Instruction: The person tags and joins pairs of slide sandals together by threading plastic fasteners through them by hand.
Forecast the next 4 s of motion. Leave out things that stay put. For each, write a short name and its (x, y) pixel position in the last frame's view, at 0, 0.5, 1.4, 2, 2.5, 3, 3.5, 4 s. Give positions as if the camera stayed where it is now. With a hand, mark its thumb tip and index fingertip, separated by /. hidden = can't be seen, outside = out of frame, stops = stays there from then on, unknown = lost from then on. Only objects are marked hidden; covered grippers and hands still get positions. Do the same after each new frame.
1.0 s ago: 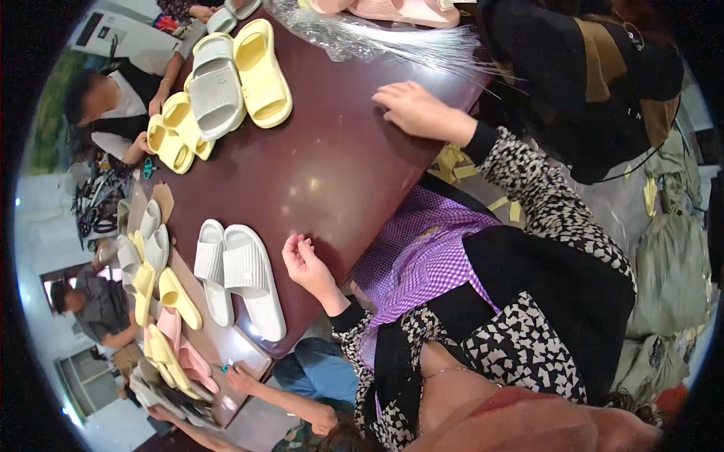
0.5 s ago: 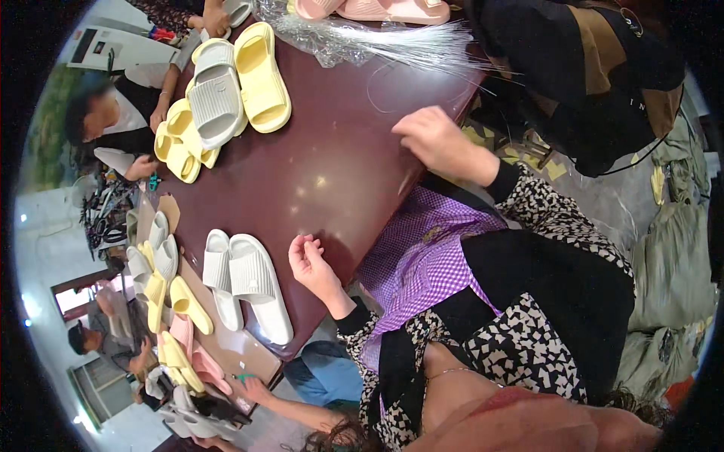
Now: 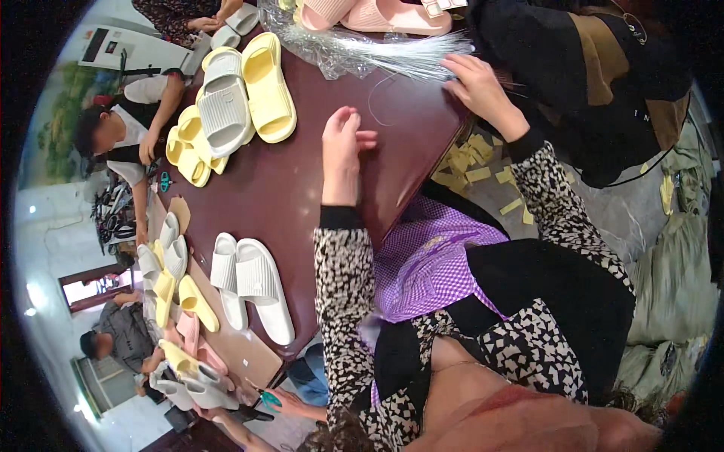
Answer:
light gray slide sandal: (227, 279) (227, 279) (227, 279) (227, 279) (227, 272) (271, 242) stops
light gray slide sandal: (265, 288) (265, 288) (265, 288) (265, 288) (272, 274) (313, 215) (315, 204) (315, 204)
thin clear plastic fastener: hidden (341, 107) (233, 282) (291, 229) (324, 116) (358, 136) (361, 123) (341, 181)
left hand: (357, 113)/(356, 107) (330, 120)/(332, 123) (237, 297)/(241, 295) (303, 269)/(293, 262) (248, 287)/(235, 285) (286, 215)/(277, 222) (314, 185)/(312, 181) (335, 252)/(332, 244)
right hand: (453, 81)/(448, 60) (424, 70)/(419, 46) (419, 63)/(405, 48) (295, 250)/(295, 254) (325, 136)/(319, 149) (348, 109)/(339, 121) (360, 69)/(340, 82) (323, 119)/(311, 126)

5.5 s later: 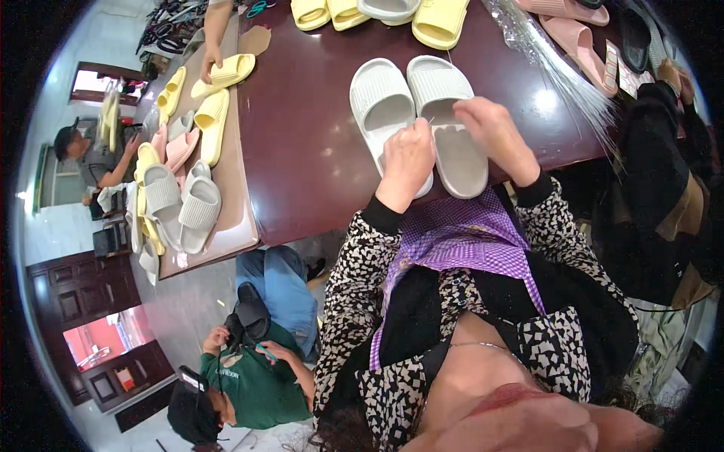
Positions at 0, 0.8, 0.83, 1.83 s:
thin clear plastic fastener: (443, 111) (413, 73) (411, 74) (384, 66)
left hand: (427, 131)/(422, 136) (417, 122)/(417, 119) (417, 123)/(418, 119) (414, 125)/(413, 110)
right hand: (464, 110)/(461, 103) (415, 49)/(414, 48) (409, 52)/(408, 51) (377, 61)/(378, 64)

